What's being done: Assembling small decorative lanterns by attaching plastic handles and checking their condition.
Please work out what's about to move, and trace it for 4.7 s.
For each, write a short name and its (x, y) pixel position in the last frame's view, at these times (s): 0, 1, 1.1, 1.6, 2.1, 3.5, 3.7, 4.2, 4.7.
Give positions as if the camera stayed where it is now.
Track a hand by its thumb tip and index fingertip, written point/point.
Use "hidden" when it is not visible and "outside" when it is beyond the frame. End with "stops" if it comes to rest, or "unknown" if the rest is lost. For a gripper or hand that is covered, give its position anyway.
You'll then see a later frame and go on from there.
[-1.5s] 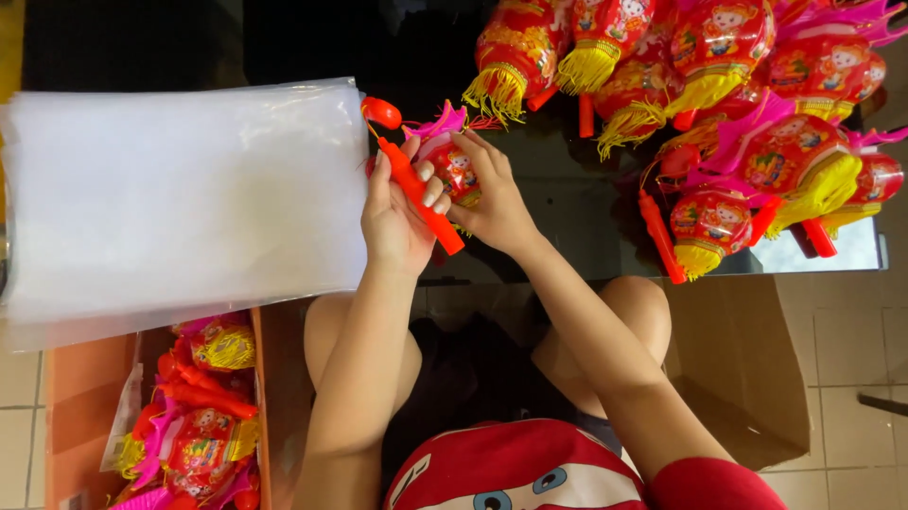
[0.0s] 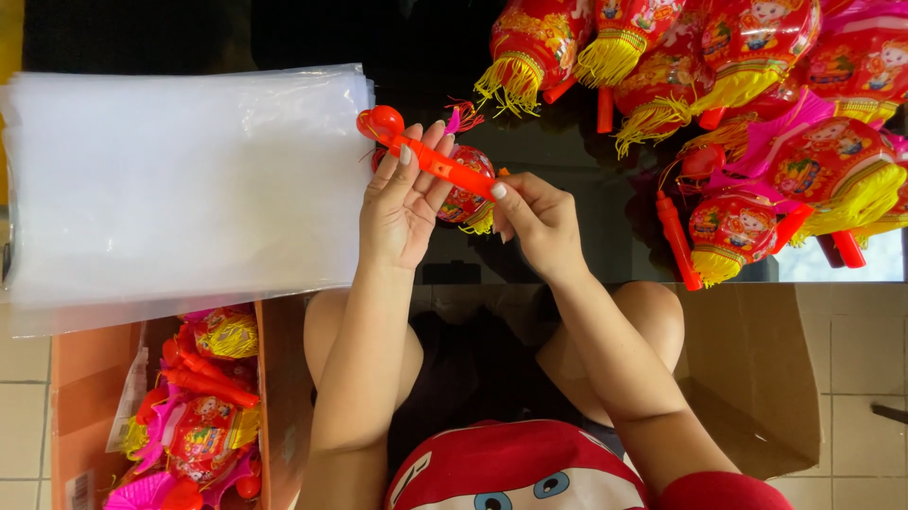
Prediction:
red plastic lantern handle: (445, 169) (438, 163) (442, 163) (445, 165) (441, 164) (442, 184) (447, 190) (462, 198) (474, 202)
small red lantern with pink top and yellow tassel: (463, 190) (463, 190) (463, 190) (463, 190) (463, 190) (463, 190) (492, 193) (490, 214) (497, 215)
left hand: (409, 152)/(420, 127) (400, 148)/(412, 123) (397, 147)/(409, 123) (401, 147)/(413, 124) (399, 146)/(411, 123) (425, 158)/(445, 147) (446, 170)/(460, 165) (445, 167)/(460, 205) (456, 183)/(466, 216)
right hand: (499, 184)/(487, 205) (496, 185)/(490, 195) (488, 191)/(494, 181) (494, 188)/(488, 174) (492, 185)/(483, 180) (500, 179)/(494, 162) (530, 166)/(530, 141) (524, 172)/(518, 143) (540, 149)/(563, 129)

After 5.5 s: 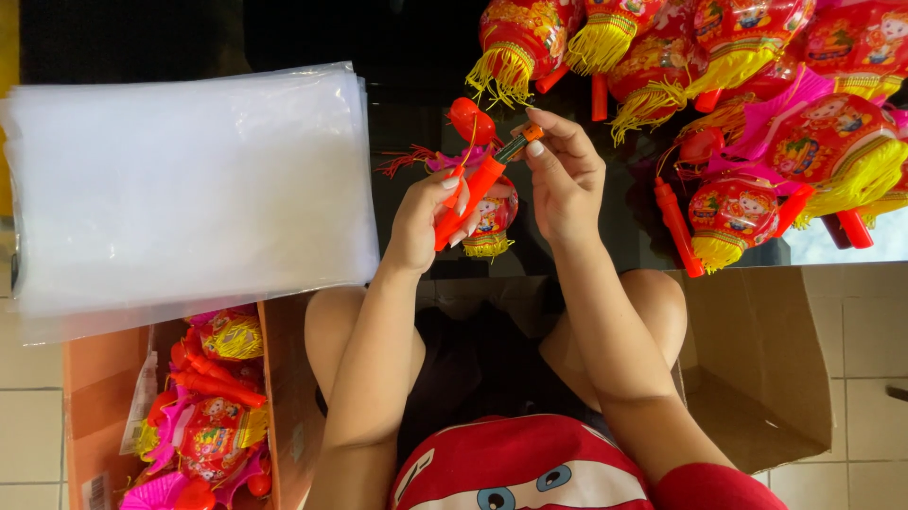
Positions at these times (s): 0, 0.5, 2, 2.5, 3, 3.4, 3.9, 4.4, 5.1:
red plastic lantern handle: (468, 200) (473, 203) (442, 168) (440, 171) (443, 167) (447, 169) (446, 163) (456, 170) (456, 171)
small red lantern with pink top and yellow tassel: (490, 208) (493, 209) (456, 200) stops
left hand: (455, 180)/(464, 215) (461, 184)/(468, 219) (381, 146)/(407, 115) (382, 143)/(403, 116) (394, 141)/(407, 117) (401, 144)/(412, 119) stops
right hand: (534, 144)/(537, 115) (534, 149)/(536, 119) (484, 211)/(478, 180) (482, 211)/(475, 183) (490, 200)/(482, 184) (498, 199)/(490, 178) (513, 186)/(502, 172) (490, 196)/(500, 171) (485, 198)/(494, 176)

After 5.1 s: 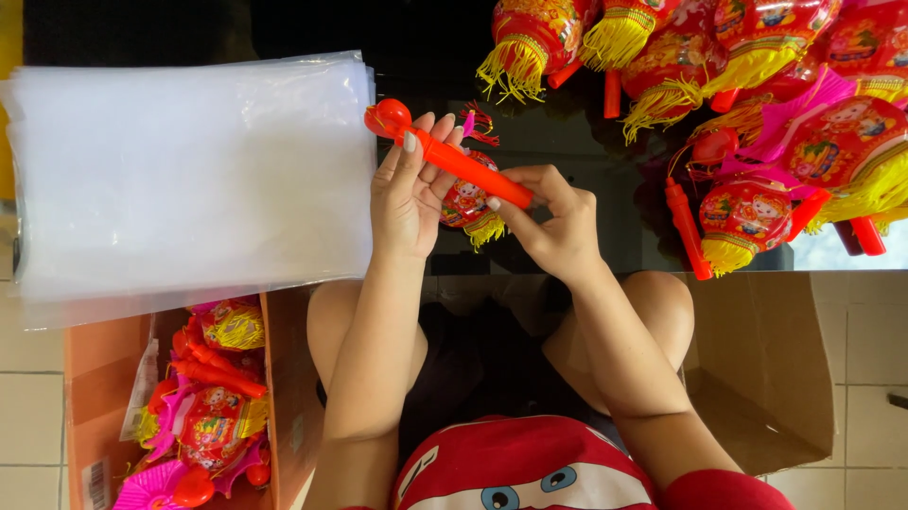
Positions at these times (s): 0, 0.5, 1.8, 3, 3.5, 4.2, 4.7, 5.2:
red plastic lantern handle: (465, 167) (467, 170) (467, 173) (467, 174) (469, 178) (463, 171) (462, 172) (495, 196)
left hand: (409, 139)/(427, 115) (410, 139)/(429, 117) (411, 140)/(432, 119) (414, 143)/(435, 121) (420, 142)/(443, 122) (410, 137)/(444, 110) (408, 136)/(441, 111) (469, 164)/(499, 140)
right hand: (495, 195)/(505, 173) (484, 209)/(504, 167) (485, 204)/(496, 172) (485, 203)/(489, 186) (512, 174)/(487, 228) (502, 176)/(468, 198) (497, 179)/(464, 198) (510, 178)/(475, 201)

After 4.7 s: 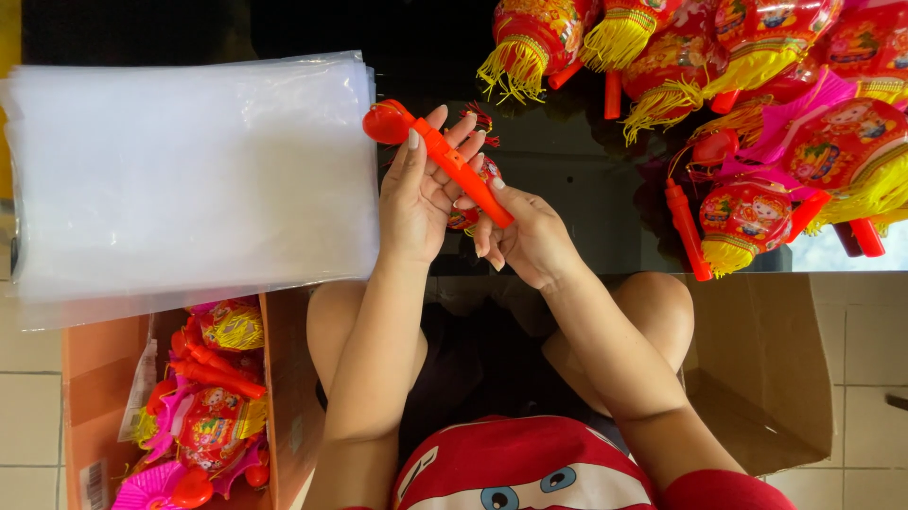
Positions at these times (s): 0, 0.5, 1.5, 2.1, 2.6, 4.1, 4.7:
red plastic lantern handle: (463, 173) (496, 196) (495, 194) (495, 194) (493, 194) (497, 191) (499, 186)
left hand: (409, 137)/(442, 112) (470, 165)/(499, 141) (479, 174)/(507, 145) (486, 170)/(511, 142) (479, 169)/(507, 143) (494, 156)/(521, 168) (502, 167)/(530, 163)
right hand: (498, 180)/(464, 199) (510, 178)/(475, 202) (508, 192)/(480, 218) (506, 187)/(486, 225) (504, 188)/(481, 221) (504, 183)/(485, 217) (505, 184)/(490, 219)

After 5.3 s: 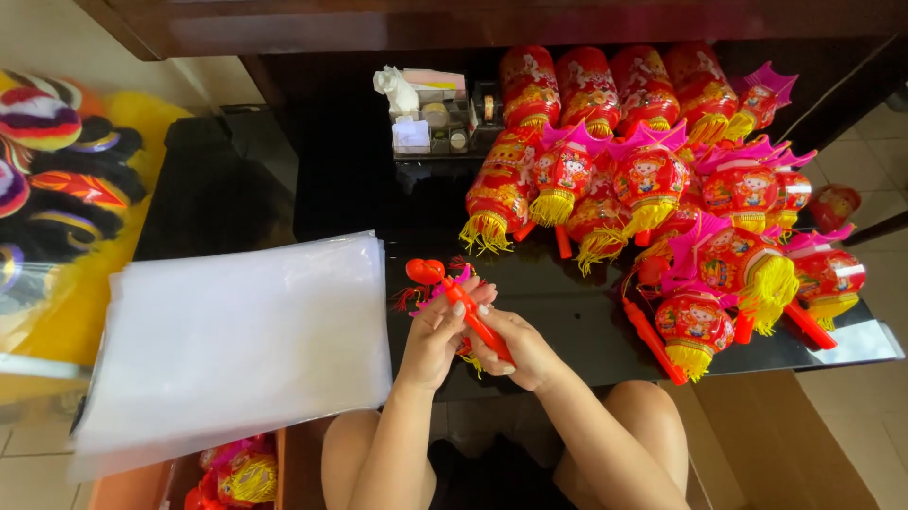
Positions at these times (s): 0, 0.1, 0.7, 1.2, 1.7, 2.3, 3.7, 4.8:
right hand: (481, 307)/(468, 335) (481, 306)/(469, 335) (478, 305)/(469, 334) (480, 310)/(476, 338) (478, 310)/(479, 337) (478, 311)/(477, 335) (474, 310)/(482, 342) (467, 320)/(465, 316)

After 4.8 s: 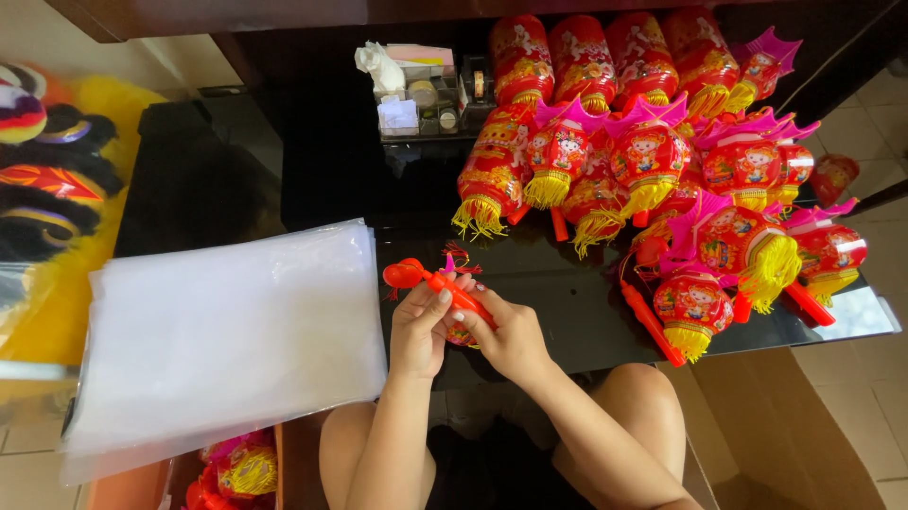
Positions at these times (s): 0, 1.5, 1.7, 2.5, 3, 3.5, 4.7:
red plastic lantern handle: (463, 300) (448, 296) (445, 292) (446, 293) (444, 294) (440, 325) (450, 337)
left hand: (451, 291)/(454, 270) (409, 277)/(426, 263) (411, 278)/(429, 263) (409, 275)/(427, 264) (407, 277)/(426, 264) (400, 280)/(416, 270) (402, 278)/(425, 271)
right hand: (462, 310)/(460, 306) (455, 328)/(456, 297) (472, 315)/(465, 303) (472, 323)/(467, 313) (473, 322)/(466, 310) (456, 348)/(452, 336) (444, 354)/(452, 332)

